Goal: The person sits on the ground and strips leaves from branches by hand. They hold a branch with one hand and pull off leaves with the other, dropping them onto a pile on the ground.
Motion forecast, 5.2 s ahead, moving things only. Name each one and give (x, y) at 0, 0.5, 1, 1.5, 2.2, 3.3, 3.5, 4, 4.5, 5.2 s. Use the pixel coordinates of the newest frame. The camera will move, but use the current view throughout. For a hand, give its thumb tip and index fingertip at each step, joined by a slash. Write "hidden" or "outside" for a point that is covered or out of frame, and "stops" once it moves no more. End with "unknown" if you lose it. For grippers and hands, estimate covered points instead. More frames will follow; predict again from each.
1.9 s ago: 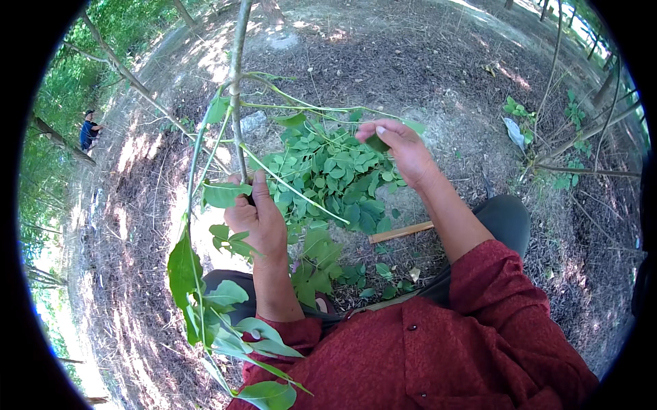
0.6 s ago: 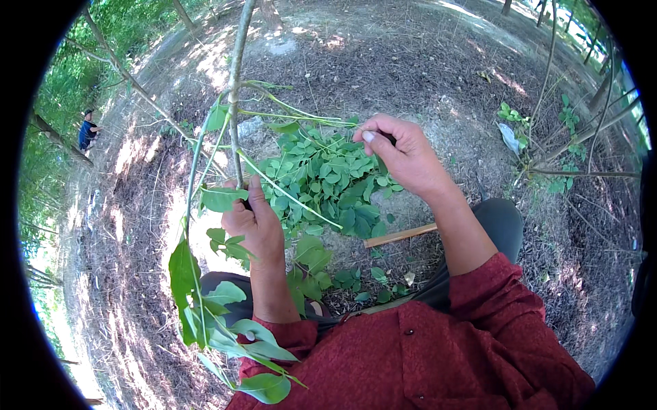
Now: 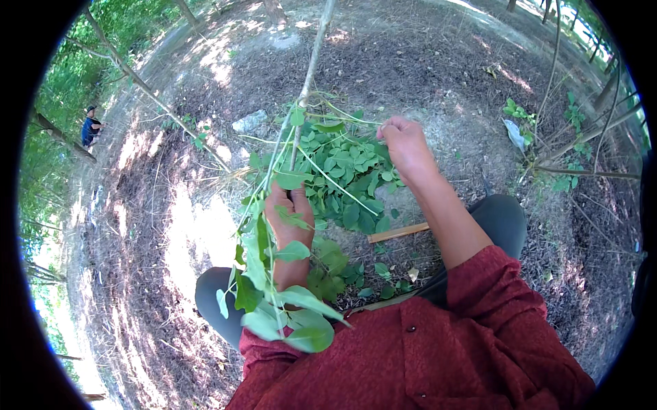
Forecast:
leafy branch: (297, 133) (324, 141) (270, 145) (295, 146) (353, 155) (355, 144) (355, 147) (375, 138) (376, 139) (371, 144)
left hand: (302, 175)/(299, 188) (320, 188)/(317, 191) (296, 181)/(293, 183) (306, 179)/(301, 187) (330, 198)/(325, 191) (337, 178)/(345, 180) (333, 184)/(338, 190) (282, 188)/(289, 183) (337, 197)/(342, 179) (350, 200)/(350, 200)
right hand: (386, 131)/(380, 138) (380, 148)/(379, 154) (397, 171)/(398, 175) (392, 146)/(390, 139) (344, 126)/(350, 140) (349, 109)/(361, 122) (348, 117)/(362, 129) (371, 90)/(383, 111) (371, 92)/(386, 112) (367, 96)/(379, 114)

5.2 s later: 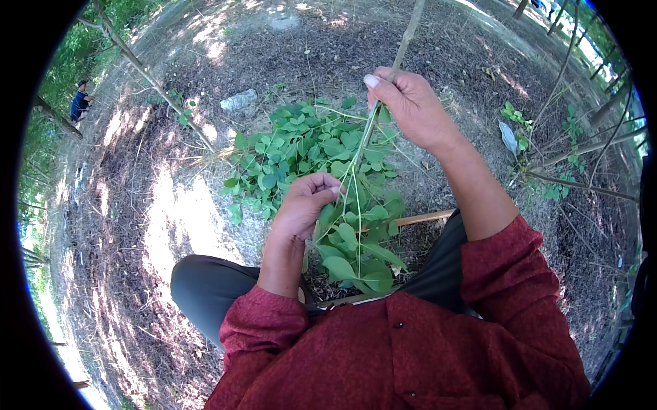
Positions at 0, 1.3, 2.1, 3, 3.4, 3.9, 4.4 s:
leafy branch: (369, 131) (392, 117) (390, 119) (379, 132) (379, 115) (375, 108) (380, 106)
left hand: (339, 189)/(338, 189) (290, 162)/(291, 177) (340, 194)/(343, 186) (264, 124)/(265, 124) (280, 108)/(277, 110) (320, 182)/(307, 169) (321, 173)/(332, 168)
right hand: (371, 79)/(380, 100) (398, 63)/(406, 84) (395, 64)/(403, 84) (378, 88)/(393, 106) (370, 75)/(379, 94) (366, 70)/(378, 84) (371, 64)/(386, 85)

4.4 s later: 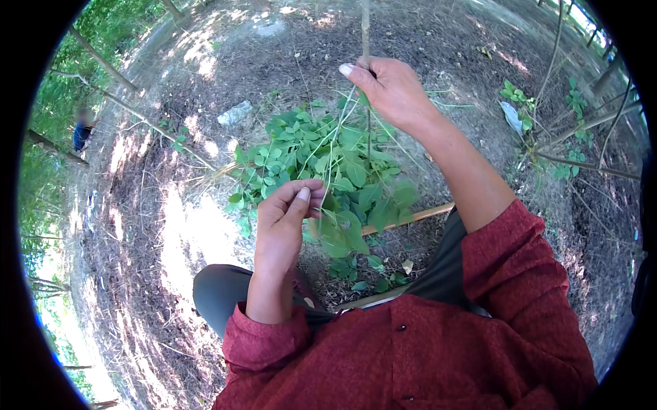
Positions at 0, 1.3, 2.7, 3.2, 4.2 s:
leafy branch: (361, 111) (350, 122) (386, 87) (357, 101) (364, 99)
small sprig of green leaves: hidden (340, 251) (331, 271) (234, 179) hidden
left hand: (308, 189)/(320, 182) (300, 202)/(326, 201) (308, 226)/(313, 232) (206, 165)/(216, 166) (324, 204)/(327, 197)
right hand: (343, 69)/(366, 87) (337, 75)/(352, 88) (375, 46)/(386, 60) (352, 55)/(370, 70) (357, 48)/(376, 65)

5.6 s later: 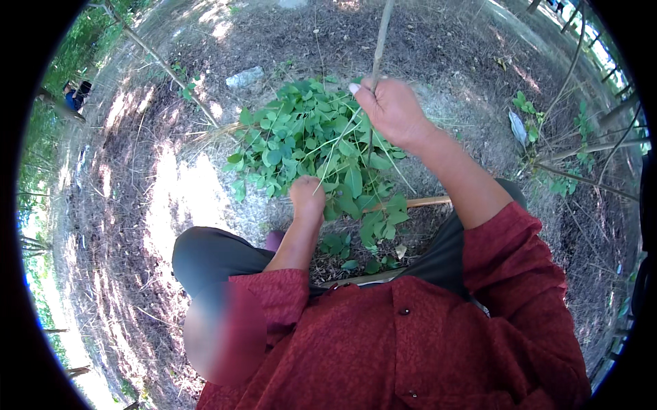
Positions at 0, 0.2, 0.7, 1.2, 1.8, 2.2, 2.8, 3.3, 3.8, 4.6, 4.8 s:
leafy branch: (366, 128) (354, 140) (380, 99) (385, 83) (380, 91) (368, 116) (387, 102) (393, 107) (391, 109) (359, 129) (350, 137)
left hand: (315, 179)/(320, 183) (312, 186)/(313, 190) (303, 158)/(307, 165) (336, 169)/(342, 177) (355, 191)/(359, 196) (330, 181)/(336, 186) (292, 171)/(297, 172) (350, 183)/(341, 168) (344, 188)/(341, 183) (352, 193)/(347, 195) (342, 188)/(338, 187)
right hand: (352, 89)/(366, 106) (342, 105)/(358, 121) (391, 47)/(400, 73) (399, 35)/(404, 60) (388, 38)/(393, 61) (361, 77)/(371, 98) (396, 46)/(400, 74) (405, 38)/(410, 69) (399, 42)/(409, 76) (361, 72)/(373, 101) (349, 88)/(365, 114)

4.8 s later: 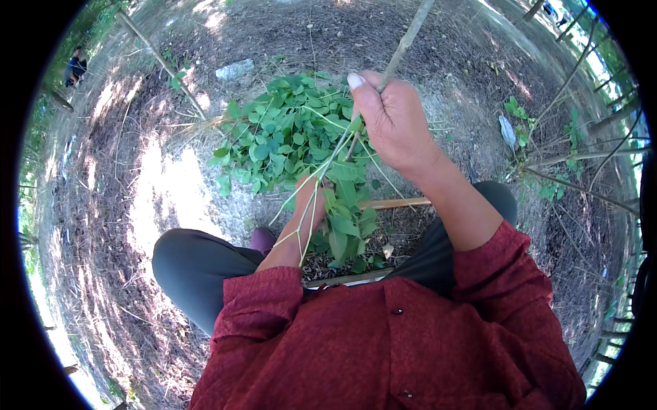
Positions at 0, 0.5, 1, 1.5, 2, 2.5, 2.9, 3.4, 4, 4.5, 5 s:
leafy branch: (350, 133) (386, 105) (424, 100) (402, 136) (435, 107) (418, 111) (419, 110) (404, 114) (436, 101) (458, 104) (429, 106)
left hand: (332, 185)/(328, 184) (330, 184)/(332, 180) (345, 175)/(353, 181) (355, 186)/(356, 195) (296, 158)/(301, 171) (344, 172)/(348, 157) (350, 187)/(356, 176) (351, 194)/(359, 186) (329, 175)/(332, 174) (308, 160)/(309, 163) (352, 196)/(347, 190)
right hand: (352, 82)/(366, 111) (399, 42)/(403, 74) (446, 26)/(445, 63) (416, 56)/(420, 98) (464, 27)/(456, 61) (432, 32)/(426, 74) (433, 31)/(435, 75) (417, 36)/(418, 78) (471, 25)/(461, 61) (487, 22)/(476, 57) (459, 19)/(452, 59)

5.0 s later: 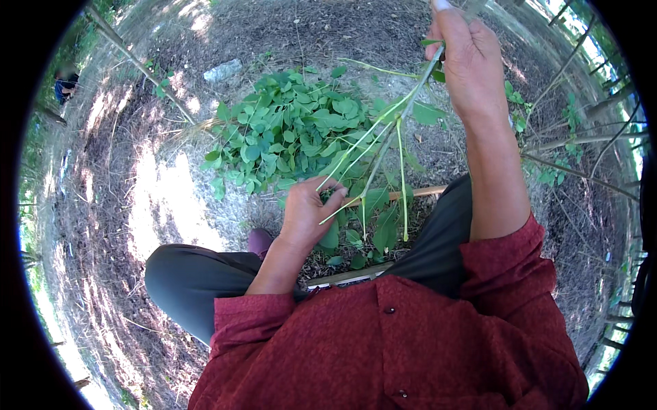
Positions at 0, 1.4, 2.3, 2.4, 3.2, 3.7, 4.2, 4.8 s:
leafy branch: (415, 96) (438, 96) (372, 126) (366, 125) (373, 85) (335, 74) (293, 22) (366, 29)
left hand: (343, 193)/(338, 187) (281, 184)/(286, 184) (226, 108)/(233, 113) (230, 97)/(232, 107) (309, 131)/(312, 115) (324, 143)/(328, 145) (282, 96)/(285, 91) (247, 98)/(253, 95)
right hand: (441, 0)/(437, 44) (457, 9)/(446, 45) (374, 54)/(392, 89) (371, 54)/(390, 87) (374, 22)/(387, 57) (366, 43)/(371, 25) (315, 94)/(314, 72) (343, 64)/(338, 85)

